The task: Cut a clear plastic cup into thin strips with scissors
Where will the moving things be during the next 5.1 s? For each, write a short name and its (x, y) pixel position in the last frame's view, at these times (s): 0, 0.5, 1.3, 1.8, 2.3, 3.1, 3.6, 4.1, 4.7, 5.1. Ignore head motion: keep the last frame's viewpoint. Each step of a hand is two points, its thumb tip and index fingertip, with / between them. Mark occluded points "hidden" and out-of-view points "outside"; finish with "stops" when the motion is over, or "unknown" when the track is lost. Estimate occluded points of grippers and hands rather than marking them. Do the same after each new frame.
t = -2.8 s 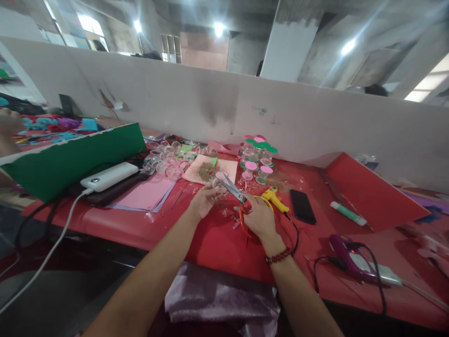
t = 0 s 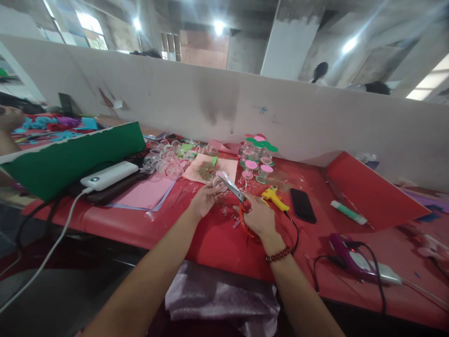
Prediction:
small clear plastic cup: (219, 184) (219, 184) (220, 183) (219, 184) (219, 183) (217, 183) (218, 184) (217, 183) (213, 181) (211, 180)
left hand: (220, 189)/(222, 181) (219, 188)/(220, 180) (219, 188)/(220, 178) (217, 187)/(220, 177) (217, 186)/(220, 178) (213, 183)/(218, 176) (213, 184)/(218, 177) (212, 183)/(218, 177) (210, 182)/(215, 175) (207, 181)/(212, 175)
right hand: (238, 207)/(244, 196) (239, 205)/(245, 195) (245, 203)/(247, 193) (241, 203)/(248, 192) (248, 202)/(247, 192) (238, 205)/(244, 194) stops

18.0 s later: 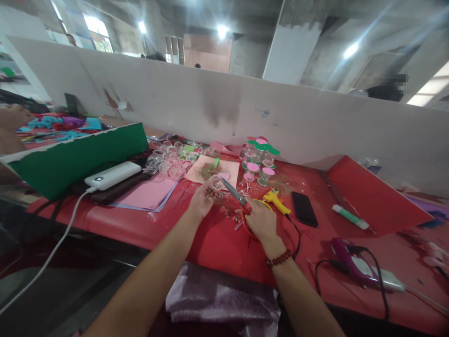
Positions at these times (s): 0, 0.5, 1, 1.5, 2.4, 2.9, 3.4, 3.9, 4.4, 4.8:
left hand: (211, 181)/(215, 180) (212, 181)/(215, 180) (212, 181)/(216, 180) (209, 179)/(214, 178) (208, 179)/(214, 177) (208, 179)/(213, 176) (210, 182)/(212, 175) (221, 187)/(219, 178) (225, 192)/(220, 177) (226, 193)/(222, 177)

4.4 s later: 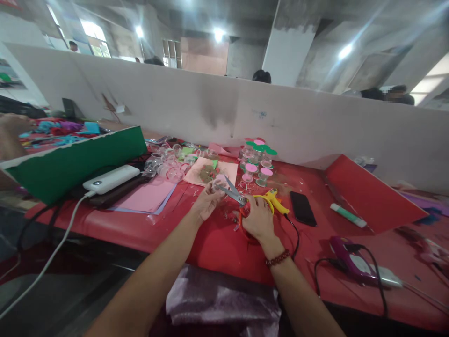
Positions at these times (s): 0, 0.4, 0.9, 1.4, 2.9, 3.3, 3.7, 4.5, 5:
small clear plastic cup: (219, 185) (220, 187) (219, 190) (219, 191) (221, 191) (226, 197) (222, 190) (218, 188) (218, 188)
left hand: (224, 194)/(218, 179) (225, 195)/(220, 179) (228, 196)/(225, 185) (228, 198)/(225, 186) (231, 199)/(227, 190) (236, 203)/(232, 196) (230, 196)/(226, 185) (225, 194)/(221, 184) (225, 195)/(223, 183)
right hand: (238, 211)/(245, 198) (239, 210)/(245, 198) (241, 209)/(246, 198) (244, 210)/(246, 198) (243, 210)/(244, 197) (242, 206)/(245, 196) (246, 205)/(250, 196) (243, 209)/(245, 198) (243, 210)/(245, 197)

